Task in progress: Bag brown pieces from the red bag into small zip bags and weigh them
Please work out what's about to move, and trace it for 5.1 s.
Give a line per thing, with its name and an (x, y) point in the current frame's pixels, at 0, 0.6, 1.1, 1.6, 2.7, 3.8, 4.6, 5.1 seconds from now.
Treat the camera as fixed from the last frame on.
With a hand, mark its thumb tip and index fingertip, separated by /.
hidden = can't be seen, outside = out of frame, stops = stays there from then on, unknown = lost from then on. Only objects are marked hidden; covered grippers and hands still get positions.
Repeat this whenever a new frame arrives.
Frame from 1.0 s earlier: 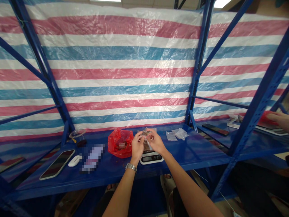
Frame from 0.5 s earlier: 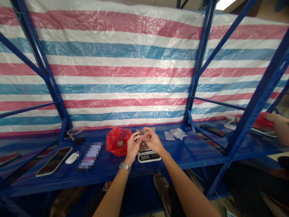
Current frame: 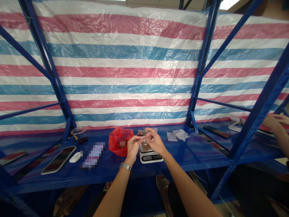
small zip bag of brown pieces: (144, 145) (157, 129) (148, 131) (156, 133) stops
small clear zip bag: (172, 137) (172, 137) (172, 137) (169, 137) (141, 133) (127, 141) (128, 143) (129, 144)
left hand: (143, 137)/(143, 139) (132, 135)/(134, 134) (123, 143)/(123, 142) (122, 146)/(124, 144) (125, 135)/(128, 136) (127, 142)/(125, 134) (128, 143)/(130, 136) (135, 150)/(134, 138)
right hand: (145, 137)/(145, 130) (160, 125)/(162, 122) (153, 132)/(151, 133) (168, 136)/(166, 135) (141, 133)/(138, 130) (133, 140)/(135, 135) (131, 142)/(134, 135) (133, 146)/(132, 138)

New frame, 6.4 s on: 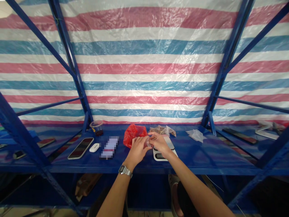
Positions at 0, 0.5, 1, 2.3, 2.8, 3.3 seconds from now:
small clear zip bag: (147, 142) (130, 142) (128, 140) (132, 143) (132, 140) (131, 137)
left hand: (150, 147)/(151, 138) (134, 141)/(131, 143) (131, 136)/(131, 139) (135, 136)/(137, 139) unknown
right hand: (149, 142)/(147, 135) (140, 133)/(138, 132) (140, 140)/(137, 139) (146, 141)/(141, 140) (142, 142)/(138, 139) (143, 137)/(140, 134)

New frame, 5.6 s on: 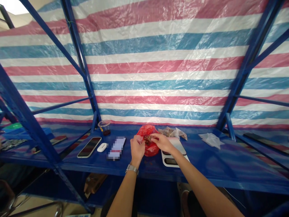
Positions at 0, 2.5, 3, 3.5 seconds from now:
right hand: (151, 139)/(148, 137) (147, 137)/(140, 133) (152, 139)/(148, 135) (149, 140)/(146, 138)

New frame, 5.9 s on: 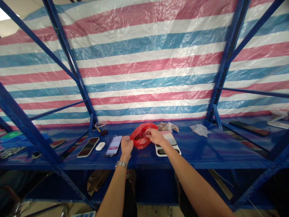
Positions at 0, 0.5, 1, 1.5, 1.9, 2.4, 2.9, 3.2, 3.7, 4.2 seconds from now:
small clear zip bag: hidden (130, 138) (132, 138) (135, 136) (132, 139) (137, 134) (162, 133) (164, 138) stops
right hand: (146, 136)/(144, 135) (143, 138)/(141, 137) (139, 134)/(136, 132) (139, 133)/(133, 130) (146, 138)/(142, 135) (140, 134)/(139, 134) (164, 127)/(162, 124) (169, 128)/(167, 127) (172, 126)/(170, 127) (171, 127)/(168, 129)

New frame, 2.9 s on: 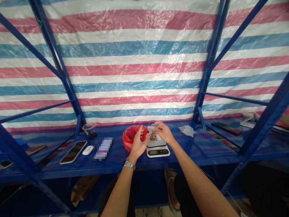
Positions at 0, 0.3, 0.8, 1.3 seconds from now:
small clear zip bag: (153, 134) (154, 139) stops
left hand: (148, 137)/(142, 126) (146, 137)/(146, 131) (142, 140)/(146, 139) (144, 139)/(148, 139)
right hand: (154, 129)/(153, 126) (159, 129)/(157, 129) (162, 127)/(160, 129) (162, 129)/(159, 130)

